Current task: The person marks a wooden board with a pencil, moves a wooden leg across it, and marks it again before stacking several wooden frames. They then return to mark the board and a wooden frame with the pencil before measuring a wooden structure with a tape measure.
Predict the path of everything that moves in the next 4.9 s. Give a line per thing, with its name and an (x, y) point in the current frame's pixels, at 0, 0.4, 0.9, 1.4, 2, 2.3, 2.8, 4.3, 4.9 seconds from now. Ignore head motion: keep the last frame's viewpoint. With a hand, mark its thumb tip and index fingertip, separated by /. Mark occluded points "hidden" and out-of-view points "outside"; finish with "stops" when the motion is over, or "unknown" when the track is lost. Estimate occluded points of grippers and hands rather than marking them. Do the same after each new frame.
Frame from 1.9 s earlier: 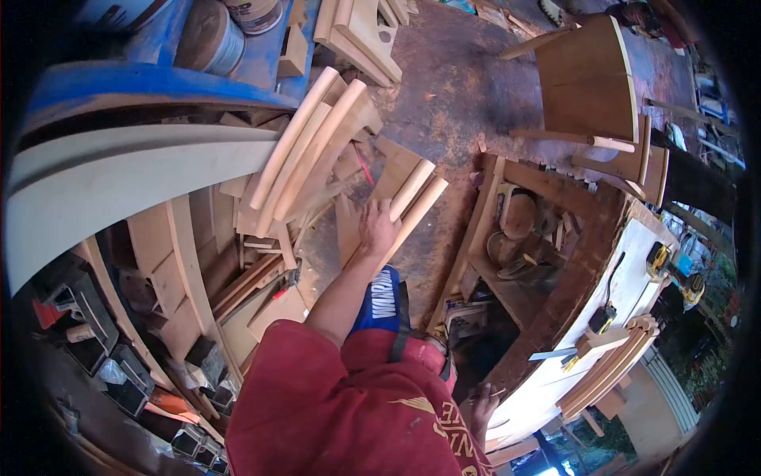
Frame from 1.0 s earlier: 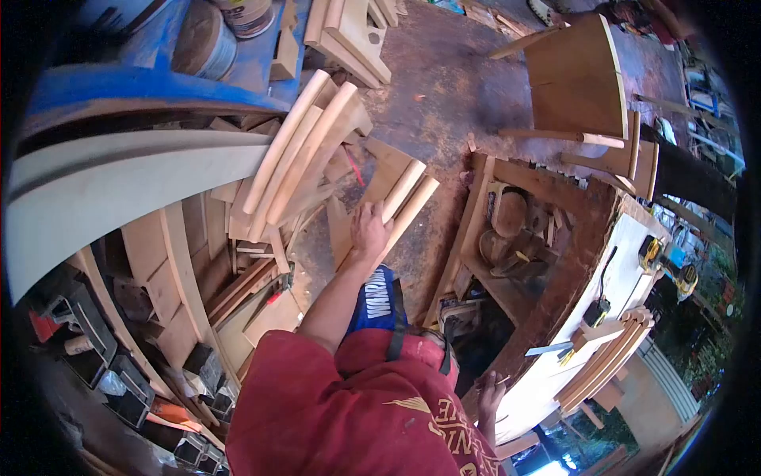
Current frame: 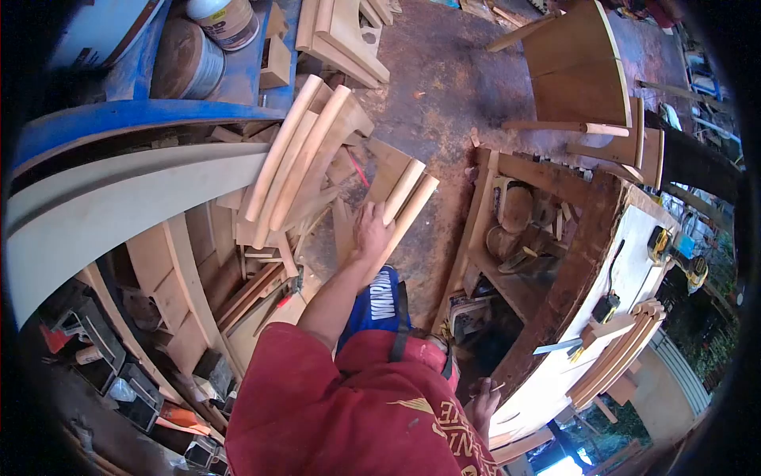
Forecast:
wooden pencil: (496, 388) (496, 385) (478, 398) (472, 396) (480, 387) (487, 384) (486, 382) (499, 367) outside
wooden frame panel with arched cutout: (380, 196) (343, 184) (340, 179) (342, 177) (364, 192) (351, 186) (370, 195) (324, 311) outside
left hand: (391, 222)/(383, 207) (343, 193)/(332, 182) (330, 184)/(320, 176) (337, 175)/(326, 167) (364, 206)/(350, 182) (354, 203)/(339, 181) (371, 209)/(363, 187) (286, 356)/(264, 328) outside
right hand: (489, 379)/(481, 383) (492, 377)/(482, 380) (474, 389)/(463, 393) (468, 387)/(457, 391) (474, 378)/(466, 383) (477, 377)/(473, 378) (480, 374)/(471, 376) (500, 358)/(483, 356) outside

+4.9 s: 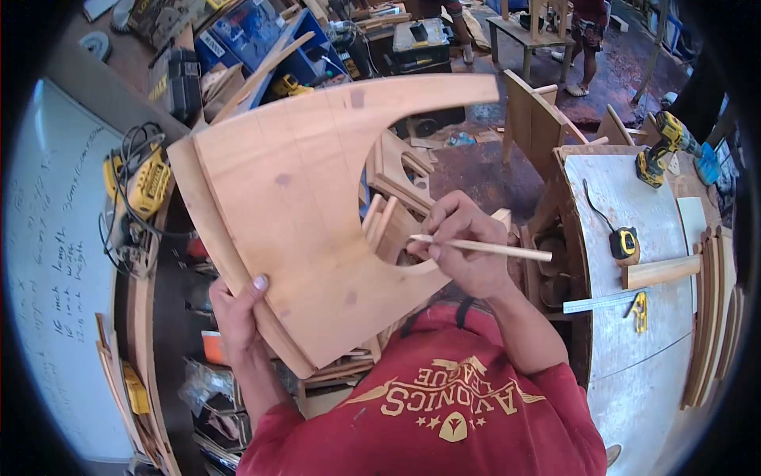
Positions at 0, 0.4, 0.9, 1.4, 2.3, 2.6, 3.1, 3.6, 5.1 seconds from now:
wooden pencil: (480, 246) (497, 341) (502, 363) (507, 356) (514, 329) (518, 237) (503, 200) (497, 202) (539, 335)
wooden frame panel with arched cutout: (309, 214) (356, 219) (380, 213) (380, 209) (386, 215) (406, 221) (406, 225) (404, 233) (347, 198)
left hand: (263, 277)/(260, 259) (292, 268)/(293, 243) (311, 258)/(321, 241) (317, 253)/(325, 235) (329, 252)/(331, 237) (343, 275)/(345, 248) (347, 294)/(351, 266) (346, 299)/(351, 274) (317, 214)/(309, 209)
right hand: (430, 251)/(440, 248) (454, 328)/(469, 331) (470, 339)/(484, 348) (471, 341)/(485, 348) (475, 314)/(487, 317) (469, 210)/(480, 216) (455, 175)/(465, 180) (445, 181)/(454, 185) (521, 316)/(525, 321)

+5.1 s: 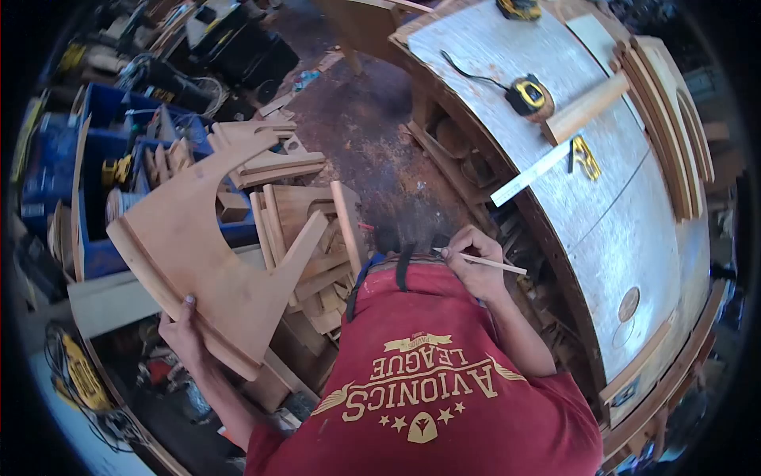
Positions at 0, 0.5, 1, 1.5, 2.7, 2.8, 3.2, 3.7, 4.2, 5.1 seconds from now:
wooden pencil: (480, 261) (484, 289) (480, 332) (468, 331) hidden hidden hidden hidden hidden (522, 303)
wooden frame panel with arched cutout: (202, 256) (287, 230) (296, 224) (295, 235) stops
wooden frame panel with arched cutout: (346, 228) (346, 228) (346, 228) (299, 193) (335, 214) (341, 218) (359, 226) (357, 228) (353, 227) (336, 225)
left hand: (189, 296)/(183, 292) (271, 249)/(267, 248) (301, 242)/(294, 240) (301, 244)/(291, 237) (366, 246)/(353, 238) (374, 240)/(359, 235) (382, 238)/(368, 231) (379, 240)/(368, 233) (380, 239)/(367, 232) (368, 243)/(355, 235)
right hand: (447, 252)/(455, 256) (464, 278)/(470, 281) (461, 326)/(464, 328) (450, 328)/(454, 332) (487, 324)/(489, 327) (504, 324)/(503, 325) (499, 291)/(504, 295) (502, 294)/(508, 299) (505, 302)/(509, 306) (499, 303)/(504, 308)

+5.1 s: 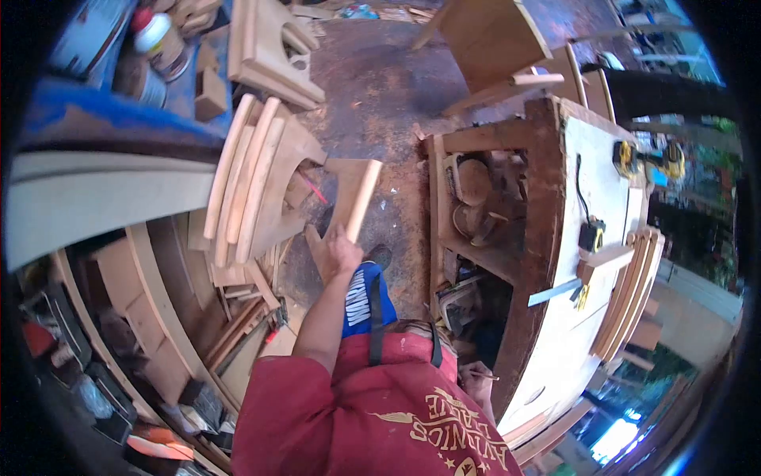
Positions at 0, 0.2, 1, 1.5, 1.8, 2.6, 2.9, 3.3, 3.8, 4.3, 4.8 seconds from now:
wooden pencil: (485, 376) (479, 383) hidden hidden hidden hidden hidden hidden hidden (488, 435) outside
wooden frame panel with arched cutout: (346, 214) (320, 213) (300, 202) (306, 197) (354, 172) (348, 83) (314, 136) (291, 184) hidden hidden hidden
left hand: (352, 243)/(340, 224) (324, 235)/(313, 225) (287, 197)/(299, 176) (302, 201)/(306, 190) (341, 153)/(340, 143) (323, 73)/(315, 73) (296, 138)/(289, 137) (279, 202)/(270, 197) (368, 202)/(358, 182) (419, 251)/(416, 225) (467, 355)/(479, 343)
right hand: (464, 368)/(465, 373) (458, 375)/(457, 377) (422, 387)/(422, 392) (409, 402)/(409, 405) (408, 401)/(407, 407) (404, 390)/(402, 394) (405, 390)/(404, 394) (403, 397)/(403, 399) (417, 388)/(413, 391) (497, 431)/(498, 422) outside

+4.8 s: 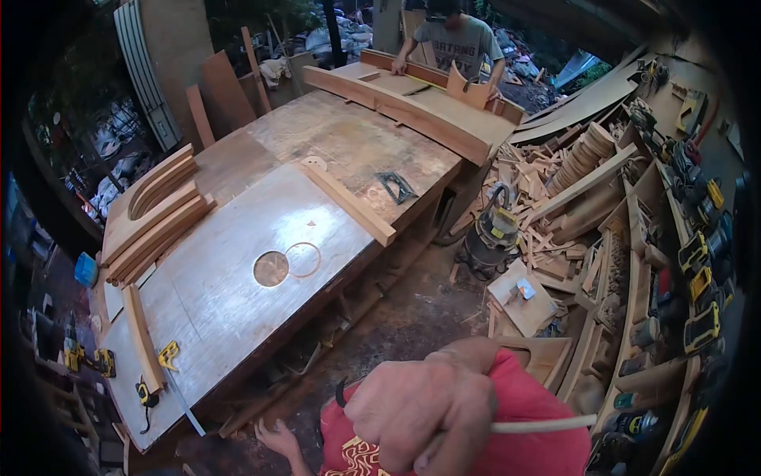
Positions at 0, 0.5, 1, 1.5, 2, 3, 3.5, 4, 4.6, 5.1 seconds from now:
wooden pencil: (523, 426) (537, 261) (436, 136) (448, 200) (475, 167) (425, 152) stops
left hand: (276, 423)/(260, 421) (301, 327)/(295, 316) (298, 253)/(291, 241) (312, 236)/(299, 231) (318, 236)/(308, 233) (323, 223)/(309, 224) (323, 224)/(313, 225) (321, 227)/(312, 226) (323, 227)/(314, 225) (321, 231)/(309, 229)
right hand: outside (467, 275)/(456, 296) (387, 147)/(380, 137) (447, 204)/(445, 198) (477, 168)/(474, 168) (432, 156)/(433, 156) stops

